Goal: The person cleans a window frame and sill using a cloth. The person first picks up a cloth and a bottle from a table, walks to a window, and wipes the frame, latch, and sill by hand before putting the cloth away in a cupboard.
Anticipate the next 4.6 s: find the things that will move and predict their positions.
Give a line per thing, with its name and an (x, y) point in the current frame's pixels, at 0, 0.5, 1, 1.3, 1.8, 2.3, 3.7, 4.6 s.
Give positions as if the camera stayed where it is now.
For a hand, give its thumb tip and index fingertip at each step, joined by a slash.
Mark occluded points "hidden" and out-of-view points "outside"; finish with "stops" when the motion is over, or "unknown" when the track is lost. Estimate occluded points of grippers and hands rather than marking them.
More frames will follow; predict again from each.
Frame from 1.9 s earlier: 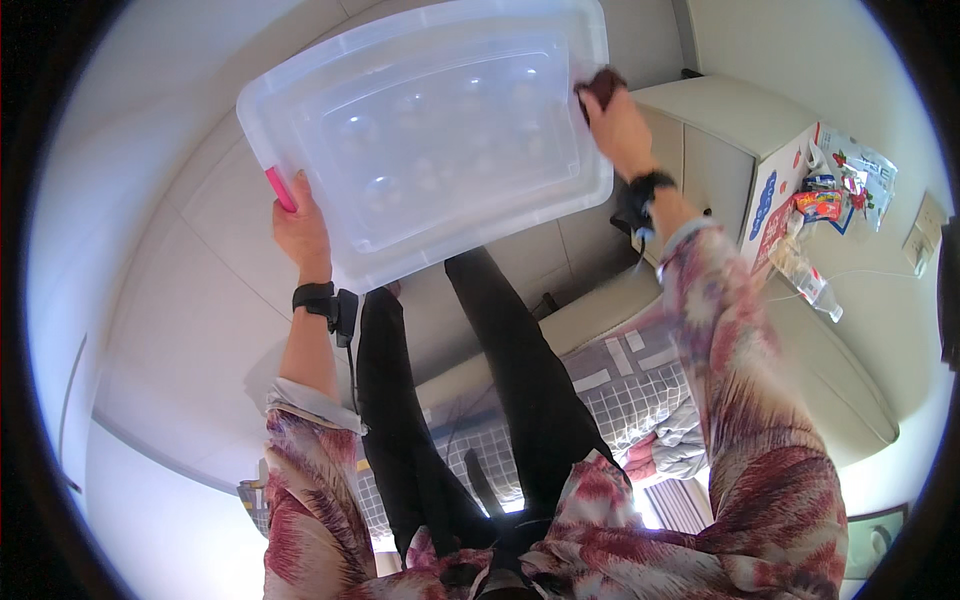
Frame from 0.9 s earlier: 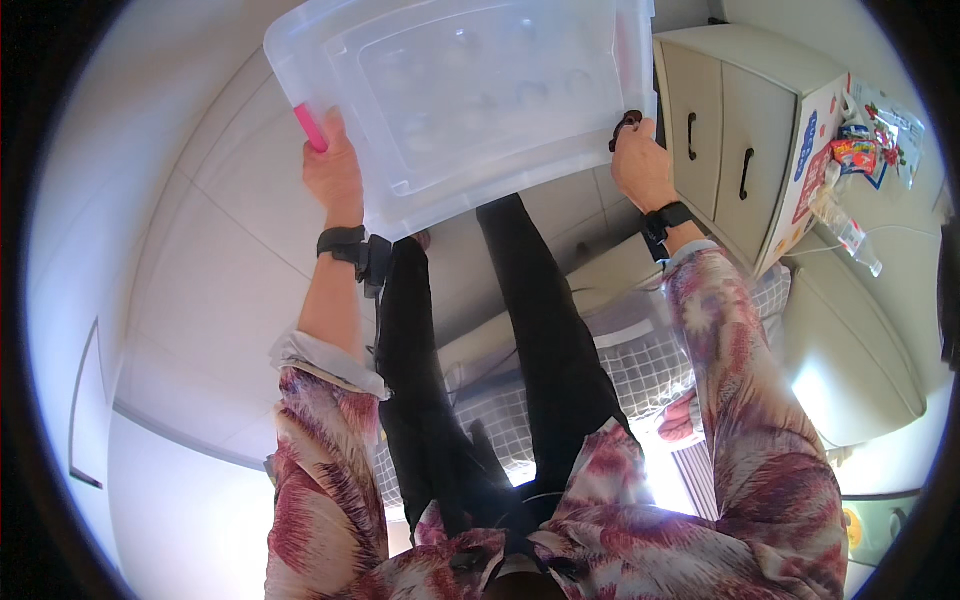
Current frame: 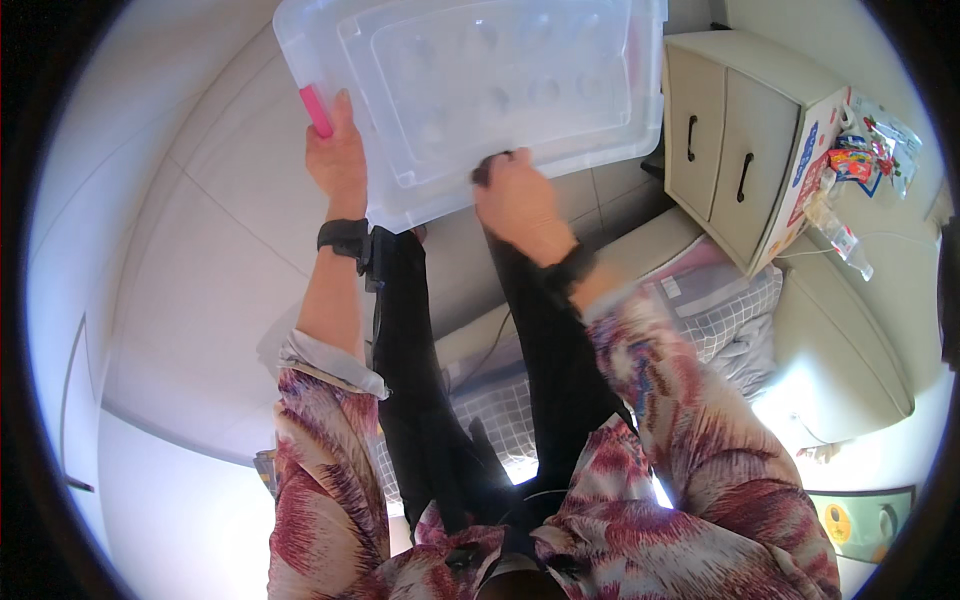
clear plastic storage box with pink latches: (487, 85) (474, 85) (481, 71) (476, 76) (476, 72) (463, 79) (469, 34) (486, 11)
dark brown cloth: (490, 169) (482, 211) (430, 197) (439, 220) (501, 88) (590, 64) (596, 127) (556, 229)
left hand: (339, 92)/(336, 125) (342, 92)/(338, 120) (337, 94)/(335, 125) (346, 97)/(342, 127) (339, 105)/(337, 121) (327, 109)/(331, 128) (312, 100)/(310, 110) (437, 271)/(453, 231)
right hand: (478, 183)/(496, 174) (502, 217)/(507, 187) (447, 214)/(443, 198) (451, 228)/(434, 201) (416, 105)/(383, 68) (537, 49)/outside (621, 92)/(607, 100) (606, 181)/(550, 181)

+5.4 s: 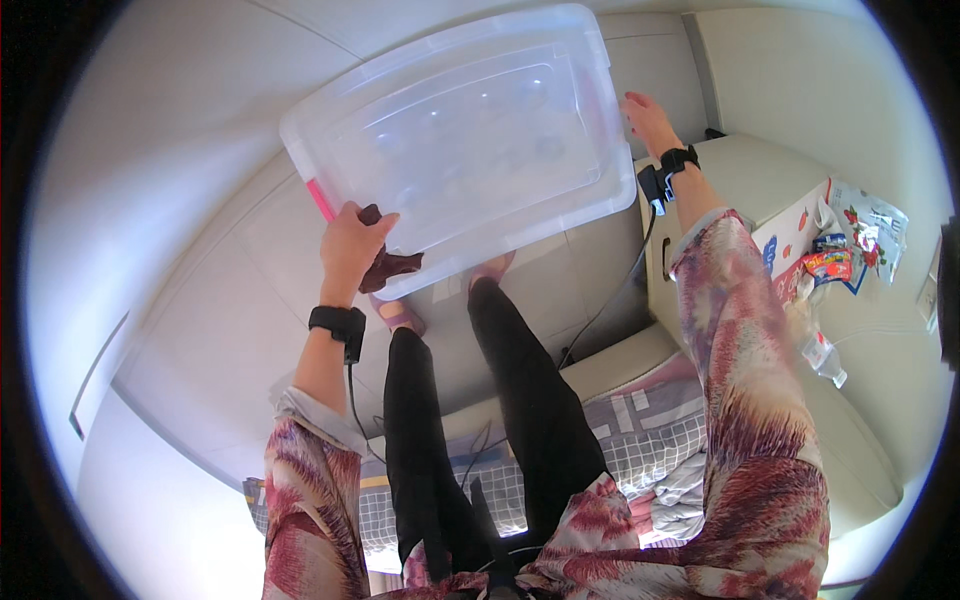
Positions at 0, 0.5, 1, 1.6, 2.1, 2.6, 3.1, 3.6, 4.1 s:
clear plastic storage box with pink latches: (465, 147) (472, 140) (474, 141) (462, 144) (462, 146) (344, 285) stops
dark brown cloth: (382, 258) (388, 258) (389, 259) (396, 256) (393, 255) (412, 234) (406, 423) (427, 559) (210, 518)
left hand: (393, 217)/(364, 218) (395, 222)/(359, 223) (397, 220)/(361, 221) (401, 216)/(367, 217) (401, 214)/(365, 215) (392, 238)/(382, 250) (372, 409)/(404, 390) (248, 576)/(251, 563) outside/(304, 597)
right hand: (624, 99)/(625, 94) (615, 97)/(609, 95) (600, 105)/(611, 90) (609, 103)/(622, 81) (613, 130)/(589, 95) (618, 265)/(623, 262) (432, 450)/(401, 373) (404, 566)/(351, 491) (209, 521)/(211, 499)

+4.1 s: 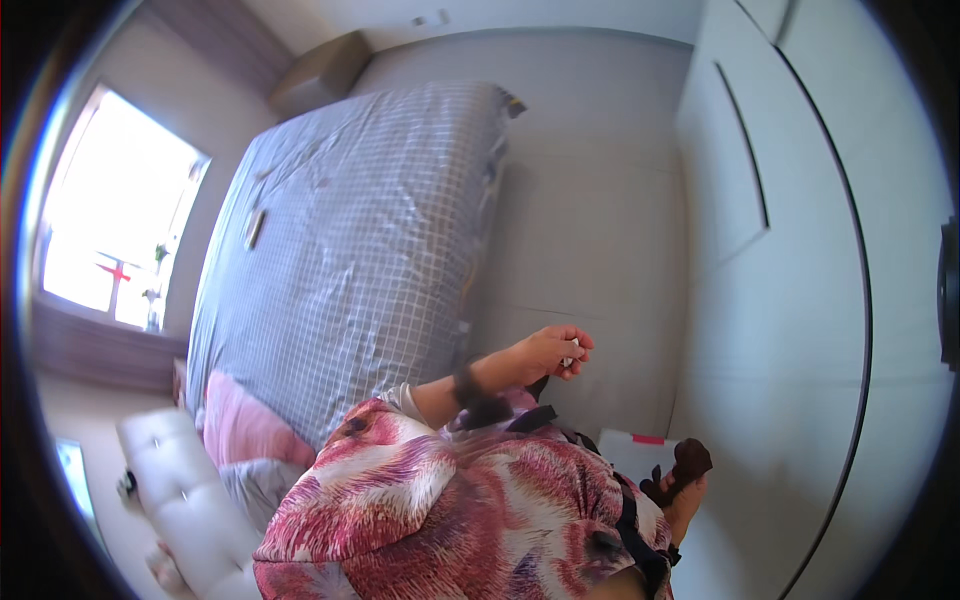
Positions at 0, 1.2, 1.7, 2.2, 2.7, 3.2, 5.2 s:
dark brown cloth: (682, 468) (637, 133) (588, 70) (615, 57) (577, 29) (499, 1) (216, 15)
small white wad of tissue: (570, 354) (481, 148) (469, 107) (479, 54) hidden hidden hidden
left hand: (580, 350)/(588, 346) (485, 146)/(485, 141) (473, 107)/(471, 103) (481, 54)/(484, 51) outside/(474, 2) outside (202, 16)/(199, 20)
right hand: (682, 461)/(680, 458) (638, 107)/(627, 117) (584, 53)/(584, 66) (618, 45)/(611, 52) (575, 28)/(574, 32) outside/(502, 3) (216, 12)/(212, 13)

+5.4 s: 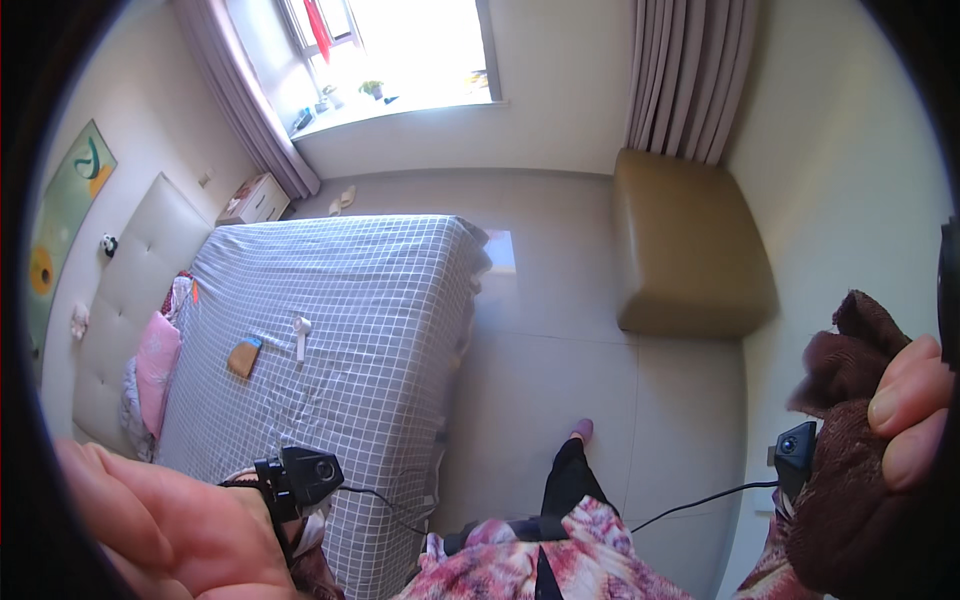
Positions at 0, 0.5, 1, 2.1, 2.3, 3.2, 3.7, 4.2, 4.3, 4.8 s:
dark brown cloth: (852, 450) (679, 123) (589, 160) (418, 78) (402, 78) (341, 67) (345, 60) (343, 49) (340, 49) (325, 53)
small white wad of tissue: hidden hidden hidden hidden hidden (308, 126) (287, 135) (284, 128) stops
window sash with red ribbon: (330, 15) (330, 15) (330, 15) (330, 15) (330, 15) (330, 15) (330, 15) (324, 31) (323, 30) (315, 46)
right hand: (840, 570)/(909, 428) (698, 99)/(684, 98) (590, 140)/(577, 144) (410, 67)/(407, 73) (396, 65)/(395, 71) (337, 60)/(337, 64) (338, 49)/(340, 50) (333, 45)/(336, 43) (331, 43)/(334, 42) (317, 46)/(317, 47)

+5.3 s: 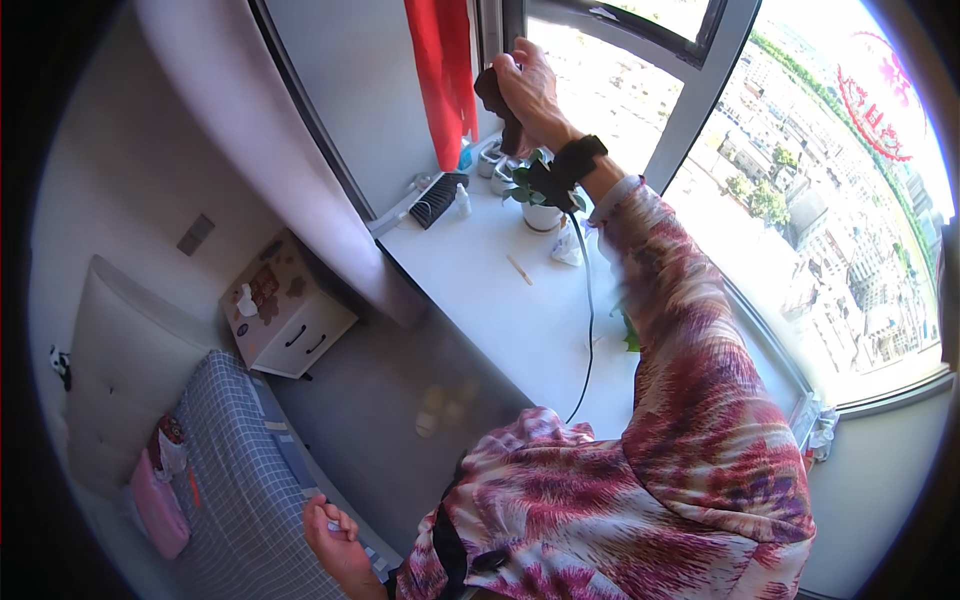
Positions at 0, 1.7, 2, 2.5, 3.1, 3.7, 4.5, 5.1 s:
dark brown cloth: (498, 102) outside outside outside outside hidden hidden hidden
small white wad of tissue: (333, 525) hidden outside outside outside hidden hidden hidden
window sash with red ribbon: (483, 33) (809, 514) stops
left hand: (311, 507)/(320, 497) outside/(650, 598) outside (673, 566)/(671, 562) outside outside unknown
right hand: (503, 59)/(521, 41) outside outside outside outside unknown

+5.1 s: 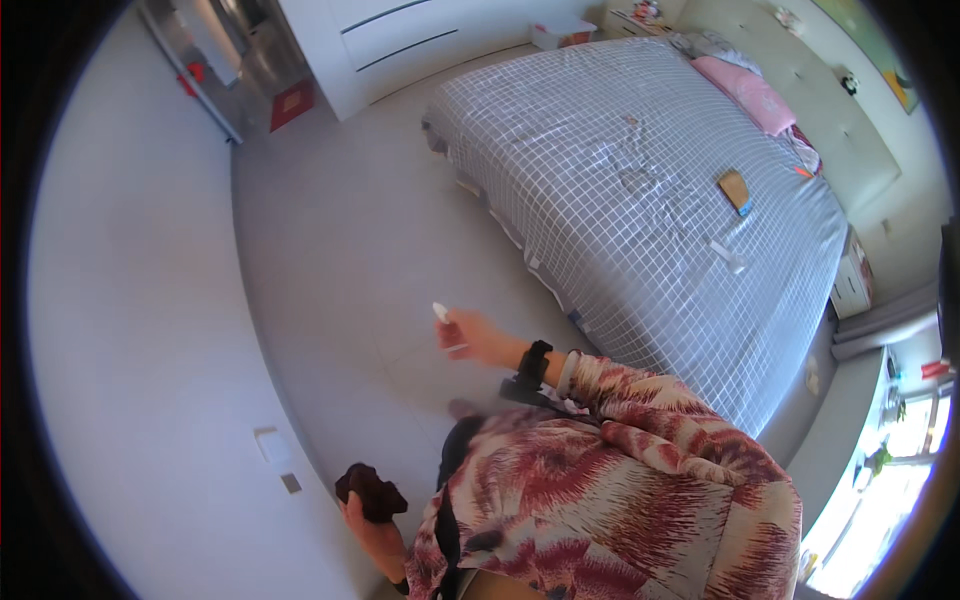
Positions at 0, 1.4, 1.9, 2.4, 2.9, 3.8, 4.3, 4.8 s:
dark brown cloth: (370, 492) (186, 182) (190, 136) (188, 115) (198, 82) (206, 48) (210, 36) (215, 26)
small white wad of tissue: (441, 312) (279, 125) (265, 89) (246, 77) (252, 62) (249, 35) (250, 20) (244, 14)
left hand: (355, 494)/(358, 469) (170, 181)/(180, 178) (177, 136)/(185, 135) (178, 117)/(185, 116) (192, 81)/(196, 82) (202, 47)/(205, 49) (205, 35)/(208, 38) (210, 26)/(213, 27)
right hand: (447, 314)/(439, 330) (281, 123)/(278, 134) (267, 87)/(264, 95) (247, 74)/(245, 81) (253, 60)/(252, 66) (250, 33)/(249, 38) (251, 18)/(250, 22) (245, 12)/(244, 15)

